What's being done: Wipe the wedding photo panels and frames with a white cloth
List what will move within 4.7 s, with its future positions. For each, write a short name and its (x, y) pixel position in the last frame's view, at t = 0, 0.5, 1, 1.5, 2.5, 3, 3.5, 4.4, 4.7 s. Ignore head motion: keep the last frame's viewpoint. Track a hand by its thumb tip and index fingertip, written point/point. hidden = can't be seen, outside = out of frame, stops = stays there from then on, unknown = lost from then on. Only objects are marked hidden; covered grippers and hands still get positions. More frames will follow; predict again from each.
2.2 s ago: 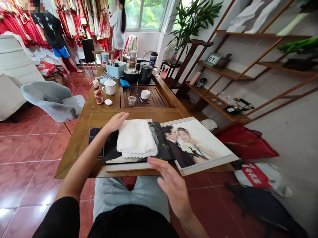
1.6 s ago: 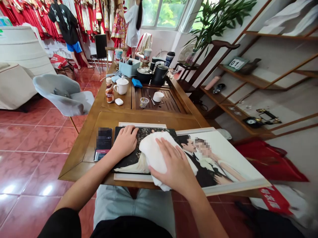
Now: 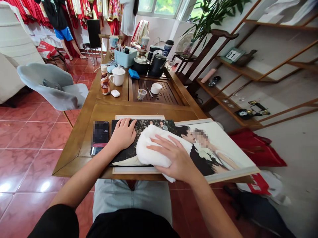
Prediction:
white cloth: (159, 149) (160, 147) (162, 148) (162, 149) (165, 150) (165, 150) (165, 145) (160, 144) (160, 148)
right hand: (157, 162)/(147, 147) (156, 161)/(147, 146) (172, 144)/(167, 138) (166, 141)/(167, 144) (159, 132)/(163, 133) (163, 128)/(160, 127) (150, 160)/(156, 139) (155, 159)/(145, 143) (157, 167)/(145, 150)

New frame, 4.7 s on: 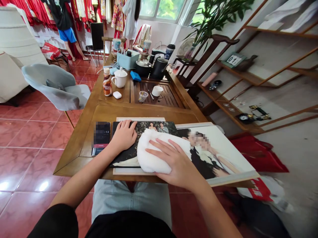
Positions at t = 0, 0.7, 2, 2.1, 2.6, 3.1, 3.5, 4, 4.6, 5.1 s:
white cloth: (160, 150) (156, 149) (169, 141) (167, 144) (169, 143) (167, 141) (166, 139) (168, 142) (157, 145) (165, 139)
right hand: (157, 169)/(145, 151) (153, 165)/(141, 150) (163, 154)/(154, 142) (162, 158)/(151, 145) (161, 154)/(153, 141) (158, 151)/(152, 137) (159, 150)/(152, 136) (161, 154)/(152, 140) (155, 157)/(144, 144) (159, 153)/(150, 140)

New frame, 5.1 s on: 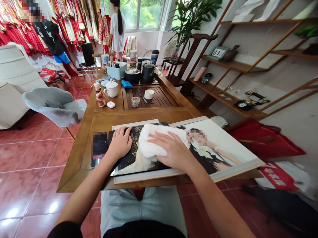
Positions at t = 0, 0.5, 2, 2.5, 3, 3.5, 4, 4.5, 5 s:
white cloth: (161, 141) (158, 144) (164, 146) (164, 146) (164, 146) (162, 141) (157, 151) (158, 141) (162, 140)

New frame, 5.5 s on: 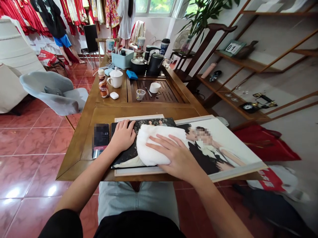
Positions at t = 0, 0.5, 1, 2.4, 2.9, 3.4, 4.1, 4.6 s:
white cloth: (160, 145) (162, 142) (164, 140) (163, 146) (160, 148) (159, 150) (172, 141) (169, 140)
right hand: (159, 158)/(146, 145) (159, 157)/(147, 145) (159, 155)/(149, 143) (160, 161)/(149, 148) (161, 162)/(148, 149) (160, 165)/(147, 150) (166, 156)/(156, 143) (163, 155)/(154, 142)

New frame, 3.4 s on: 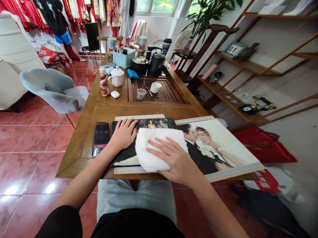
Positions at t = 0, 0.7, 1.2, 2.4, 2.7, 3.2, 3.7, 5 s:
white cloth: (159, 149) (172, 141) (169, 139) (167, 135) (160, 137) (159, 137) (163, 130) (171, 124)
right hand: (160, 163)/(147, 149) (166, 155)/(156, 143) (163, 154)/(154, 141) (161, 148)/(152, 136) (156, 150)/(147, 138) (154, 150)/(146, 138) (154, 142)/(150, 130) (157, 132)/(157, 122)

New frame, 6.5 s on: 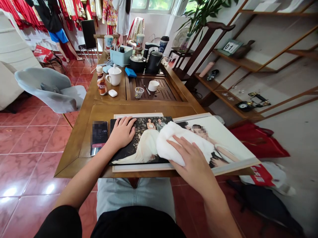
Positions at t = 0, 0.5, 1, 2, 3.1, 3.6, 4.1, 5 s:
white cloth: (181, 144) (174, 151) (149, 154) (169, 141) (187, 132) (213, 132) (218, 136) (218, 136)
left hand: (134, 127)/(136, 120) (133, 127)/(136, 120) (133, 127)/(136, 120) (133, 127)/(136, 120) (133, 127)/(135, 120) (133, 127)/(133, 119) (122, 120)/(118, 115) (116, 117)/(112, 118)
right hand: (171, 156)/(167, 142) (164, 165)/(156, 149) (136, 172)/(130, 153) (156, 151)/(153, 138) (187, 143)/(179, 132) (205, 138)/(200, 129) (177, 134)/(177, 130) (169, 131)/(172, 132)

